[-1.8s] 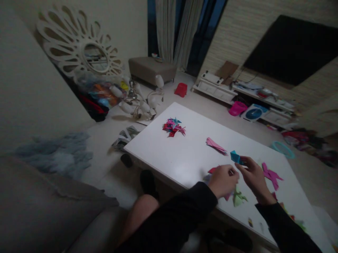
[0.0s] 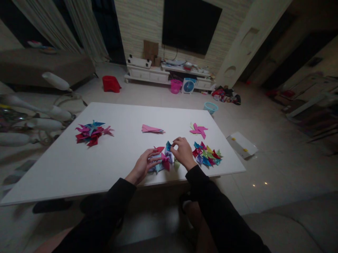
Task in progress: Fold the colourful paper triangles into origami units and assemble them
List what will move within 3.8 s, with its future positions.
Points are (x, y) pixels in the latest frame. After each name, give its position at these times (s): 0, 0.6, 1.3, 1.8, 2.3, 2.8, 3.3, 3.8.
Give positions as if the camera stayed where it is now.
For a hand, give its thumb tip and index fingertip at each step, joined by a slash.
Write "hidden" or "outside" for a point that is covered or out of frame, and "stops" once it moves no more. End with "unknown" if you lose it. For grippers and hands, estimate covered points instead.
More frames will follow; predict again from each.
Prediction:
shiny blue origami piece: (168, 147) (207, 152) hidden hidden hidden hidden hidden hidden
red origami crane: (92, 142) (92, 142) (92, 142) (92, 142) (108, 145) (127, 148) (156, 156) (160, 152)
left hand: (155, 150)/(157, 151) (155, 150)/(158, 150) (137, 147)/(137, 145) unknown
right hand: (172, 146)/(172, 148) (213, 151)/(212, 152) (131, 164)/(127, 157) (135, 170)/(135, 171) (138, 171)/(137, 172) (147, 158)/(146, 158) (161, 159)/(159, 158) (164, 156)/(163, 156)

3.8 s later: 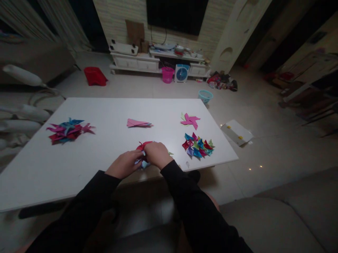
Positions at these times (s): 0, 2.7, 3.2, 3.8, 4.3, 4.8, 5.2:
red origami crane: (142, 148) hidden hidden hidden hidden hidden (110, 156)
light pink origami crane: (87, 129) (87, 129) (87, 129) (87, 129) (88, 130) (85, 134) (127, 147)
right hand: (146, 153)/(146, 153) (122, 155)/(120, 157) (130, 154)/(129, 156) (112, 159)/(108, 154) (85, 141)/(85, 134) (89, 142)/(84, 137) (121, 148)/(126, 147)

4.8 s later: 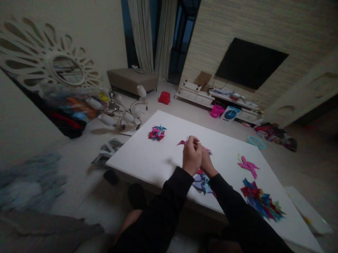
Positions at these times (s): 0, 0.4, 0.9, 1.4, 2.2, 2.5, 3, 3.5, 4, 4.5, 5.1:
light pink origami crane: (182, 143) (216, 168) (219, 159) (220, 164) (224, 173) (222, 173) (222, 177) (222, 175) (221, 178) (217, 169) (222, 168)
left hand: (198, 144)/(199, 143) (202, 155)/(202, 152) (223, 167)/(223, 165) (225, 165)/(225, 166) (223, 174)/(226, 177) (222, 175)/(226, 177) (222, 177)/(226, 179) (222, 176)/(225, 179) (223, 177)/(225, 179) (217, 171)/(217, 174) (213, 170)/(214, 165)
right hand: (192, 152)/(188, 147) (223, 170)/(224, 170) (229, 169)/(225, 169) (226, 172)/(223, 169) (230, 169)/(228, 171) (229, 168)/(228, 169) (229, 170)/(226, 171) (235, 165)/(232, 168) (227, 170)/(225, 172) (234, 171)/(233, 167) (225, 169)/(224, 169)

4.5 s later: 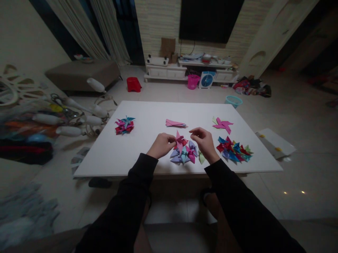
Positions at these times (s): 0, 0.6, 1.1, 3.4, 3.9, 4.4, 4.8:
light pink origami crane: (180, 140) (184, 137) (190, 141) stops
left hand: (177, 143)/(179, 145) (175, 142)/(178, 137) (175, 141)/(177, 139) unknown
right hand: (191, 136)/(190, 133) (186, 137)/(185, 138) (192, 139)/(191, 140) (169, 155)/(169, 157) (169, 156)/(168, 157) (167, 157)/(166, 158) (169, 155)/(168, 156)

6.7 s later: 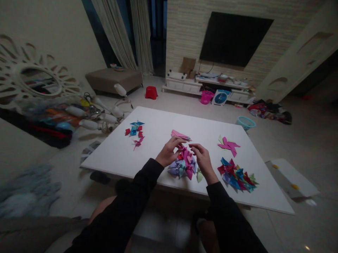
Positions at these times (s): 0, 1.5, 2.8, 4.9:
magenta origami crane: (183, 150) (179, 156) (204, 158) (195, 161)
magenta origami crane: (138, 143) (138, 143) (138, 143) (145, 143)
left hand: (183, 149)/(188, 143) (179, 150)/(177, 145) (169, 143)/(169, 140) (148, 149)/(146, 145)
right hand: (192, 148)/(188, 146) (183, 153)/(183, 153) (208, 158)/(209, 160) (192, 162)/(193, 166)

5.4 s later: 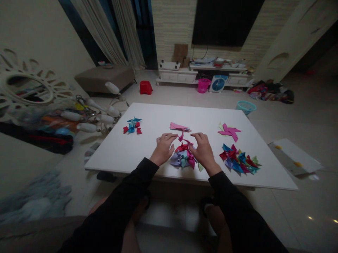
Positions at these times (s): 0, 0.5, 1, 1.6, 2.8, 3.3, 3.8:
magenta origami crane: (182, 138) (180, 144) (179, 145) (178, 146) (179, 147) (180, 145) (183, 143)
left hand: (172, 146)/(179, 138) (173, 147)/(176, 145) (175, 146)/(176, 146) (175, 146)/(176, 146) (177, 146)/(178, 146) (178, 147)/(178, 147) (179, 146)/(179, 141)
right hand: (191, 144)/(189, 136) (186, 144)/(185, 146) (183, 145)/(181, 147) (182, 146)/(181, 148) (181, 146)/(181, 148) (182, 144)/(183, 149) (189, 141)/(189, 143)

